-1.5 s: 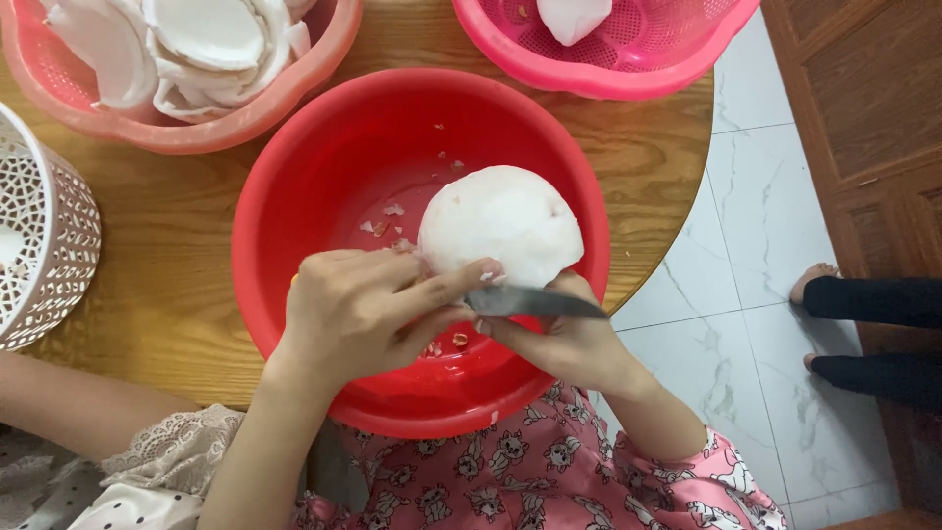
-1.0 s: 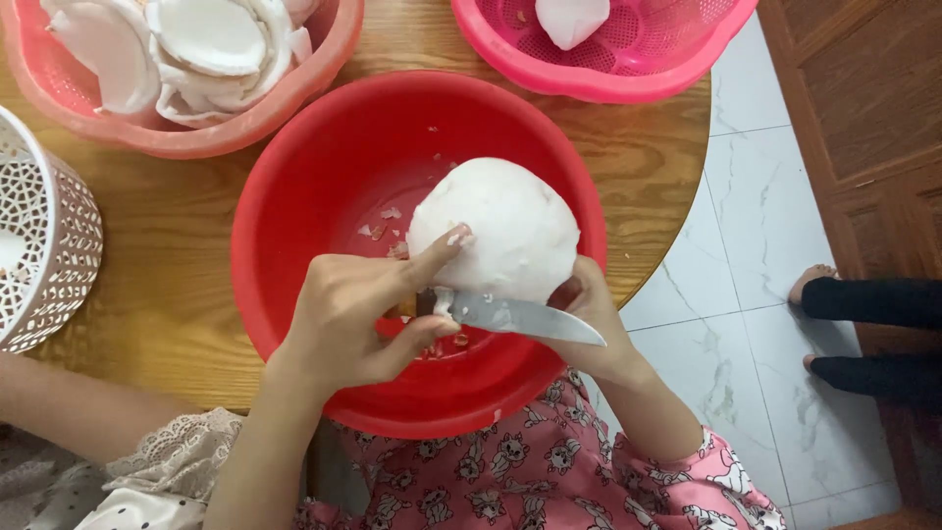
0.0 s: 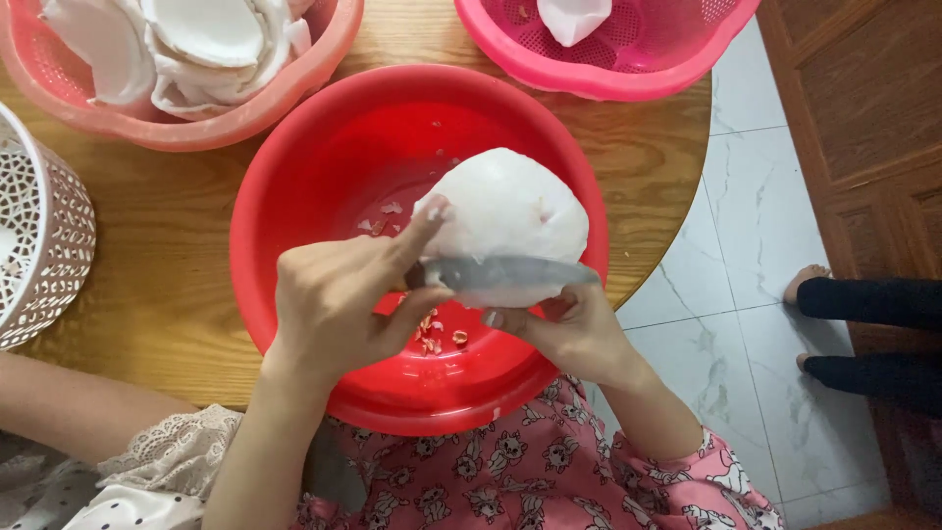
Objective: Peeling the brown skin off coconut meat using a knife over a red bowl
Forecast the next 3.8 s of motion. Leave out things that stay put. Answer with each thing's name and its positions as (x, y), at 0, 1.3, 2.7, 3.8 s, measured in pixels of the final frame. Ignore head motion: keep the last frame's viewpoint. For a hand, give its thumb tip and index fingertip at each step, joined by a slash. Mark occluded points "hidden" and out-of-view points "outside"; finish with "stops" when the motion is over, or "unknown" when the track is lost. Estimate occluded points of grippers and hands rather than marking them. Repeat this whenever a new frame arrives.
knife with yellow handle: (471, 274) (466, 271) (455, 239) (442, 224)
left hand: (448, 281)/(437, 207) (448, 277)/(452, 217) (441, 252)/(416, 175) (431, 243)/(395, 165)
right hand: (485, 312)/(475, 288) (476, 317)/(464, 274) (492, 308)/(501, 290) (503, 300)/(501, 260)

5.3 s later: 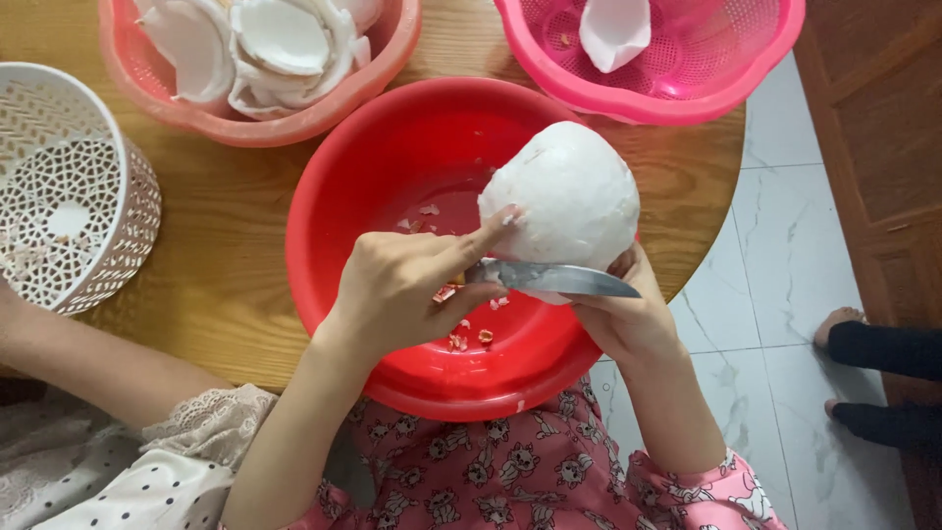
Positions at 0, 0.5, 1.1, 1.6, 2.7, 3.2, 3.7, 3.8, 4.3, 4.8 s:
large curved piece of white coconut meat: (561, 205) (555, 209) (548, 227) (549, 210) (539, 232) (553, 216) (553, 205) (547, 212) (543, 220) (540, 216)
knife with yellow handle: (518, 275) (520, 275) (510, 251) (515, 272) (493, 212) (504, 247) (529, 268) (527, 271) (534, 272) (534, 265)
left hand: (504, 283)/(509, 214) (506, 280)/(517, 219) (487, 260)/(497, 210) (500, 278)/(508, 216) (471, 233)/(478, 175) (486, 258)/(484, 191) (507, 274)/(513, 211) (506, 276)/(514, 217) (506, 276)/(523, 233) (504, 269)/(528, 233)
right hand: (553, 283)/(549, 216) (561, 282)/(551, 218) (556, 294)/(541, 232) (559, 282)/(551, 216) (542, 286)/(540, 231) (567, 257)/(550, 205) (561, 280)/(552, 220) (581, 280)/(561, 208) (587, 277)/(554, 217) (599, 259)/(555, 206)

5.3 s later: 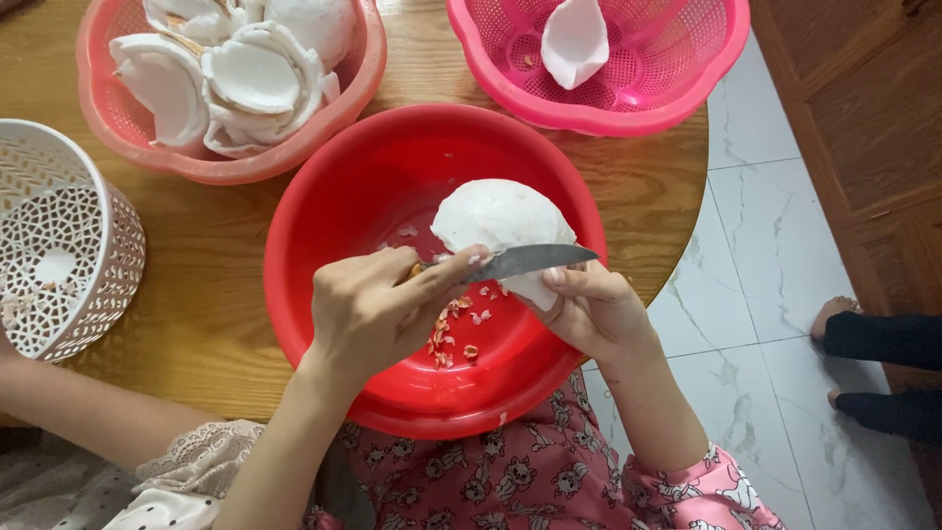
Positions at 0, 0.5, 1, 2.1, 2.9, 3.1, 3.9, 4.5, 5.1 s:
knife with yellow handle: (486, 266) (494, 293) (497, 287) (489, 291) (464, 278) (482, 299) (471, 282) (480, 303) (475, 297)
left hand: (460, 274)/(473, 248) (472, 298)/(475, 247) (472, 295)/(481, 256) (476, 299)/(462, 232) (450, 294)/(429, 226) (465, 302)/(462, 243) (453, 286)/(450, 224) (464, 304)/(472, 240) (463, 296)/(467, 231)
right hand: (545, 276)/(512, 239) (556, 273)/(522, 219) (569, 276)/(526, 223) (521, 285)/(522, 231) (507, 313)/(502, 276) (515, 303)/(514, 253) (498, 317)/(491, 281) (526, 308)/(519, 252) (508, 308)/(498, 267)

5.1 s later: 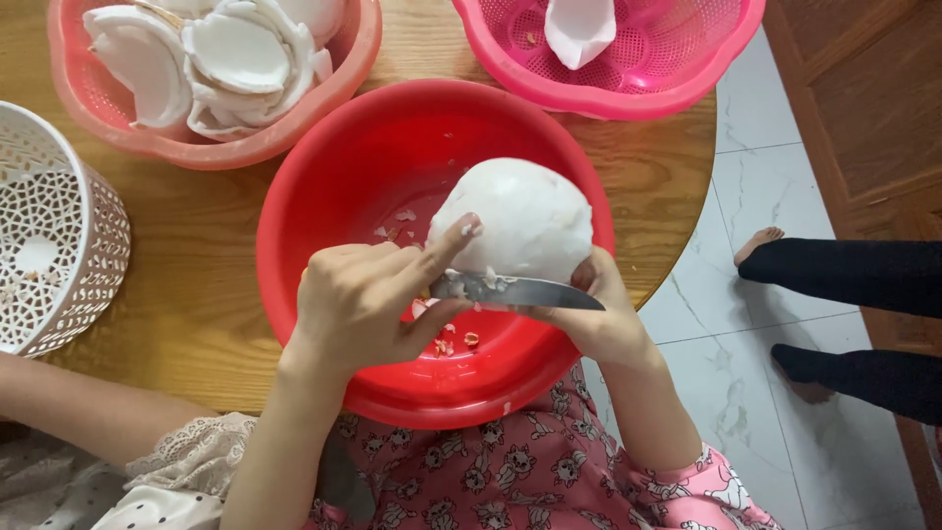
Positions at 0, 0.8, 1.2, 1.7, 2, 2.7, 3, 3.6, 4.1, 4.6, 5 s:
right hand: (512, 299)/(501, 256) (519, 298)/(523, 239) (521, 294)/(520, 262) (508, 303)/(502, 260) (523, 295)/(531, 235) (508, 299)/(504, 268) (502, 305)/(493, 270) (506, 302)/(502, 284) (499, 312)/(487, 265) (502, 303)/(500, 247) (499, 305)/(497, 272)

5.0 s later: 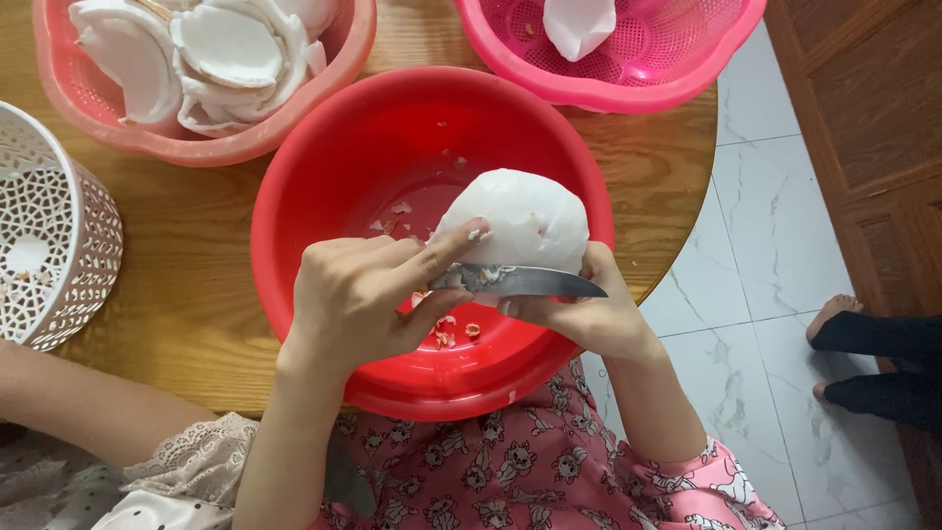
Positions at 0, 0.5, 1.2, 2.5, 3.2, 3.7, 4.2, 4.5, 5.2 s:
large curved piece of white coconut meat: (512, 236) (510, 238) (517, 245) (507, 253) (502, 246) (499, 256) (498, 252) (493, 261) (495, 263)
knife with yellow handle: (480, 278) (479, 277) (485, 284) (468, 261) (489, 286) (479, 269) (491, 292) (488, 283) (477, 267)
left hand: (465, 277)/(476, 224) (461, 276)/(475, 223) (469, 282)/(475, 218) (448, 270)/(443, 195) (479, 287)/(482, 221) (459, 270)/(468, 213) (482, 295)/(483, 223) (470, 285)/(479, 225) (463, 279)/(452, 201)
right hand: (501, 305)/(499, 271) (500, 305)/(492, 278) (502, 304)/(501, 268) (493, 308)/(488, 262) (499, 299)/(500, 289) (487, 307)/(469, 294) (493, 306)/(490, 291) (485, 311)/(474, 308) (483, 306)/(466, 292)

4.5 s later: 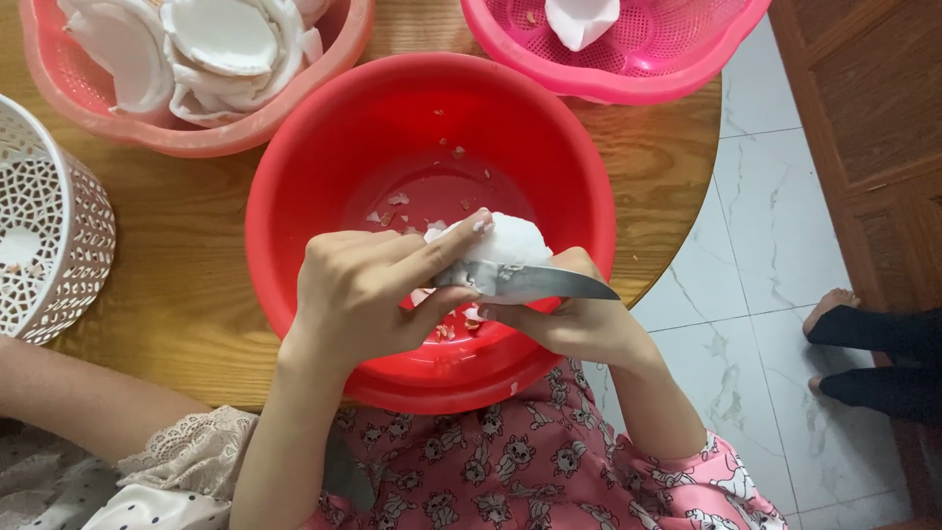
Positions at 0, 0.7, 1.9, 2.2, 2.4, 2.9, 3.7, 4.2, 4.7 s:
large curved piece of white coconut meat: (493, 255) (495, 257) (479, 268) (466, 250) (488, 221) (498, 206) (486, 212) (492, 206) (494, 221)
knife with yellow handle: (489, 278) (477, 262) (444, 163) (399, 126) (481, 185) (511, 258) (509, 254) (508, 249) (484, 192)
left hand: (470, 280)/(480, 219) (463, 274)/(452, 194) (467, 229)/(464, 237) (427, 170)/(423, 145) (450, 226)/(438, 146) (484, 261)/(500, 213) (470, 260)/(491, 228) (470, 259)/(489, 230) (442, 221)/(456, 174)
right hand: (485, 306)/(474, 303) (483, 301)/(466, 287) (520, 298)/(562, 293) (486, 310)/(483, 297) (493, 277)/(487, 257) (498, 269)/(491, 250) (498, 284)/(489, 273) (496, 277)/(484, 260) (497, 288)/(500, 280)

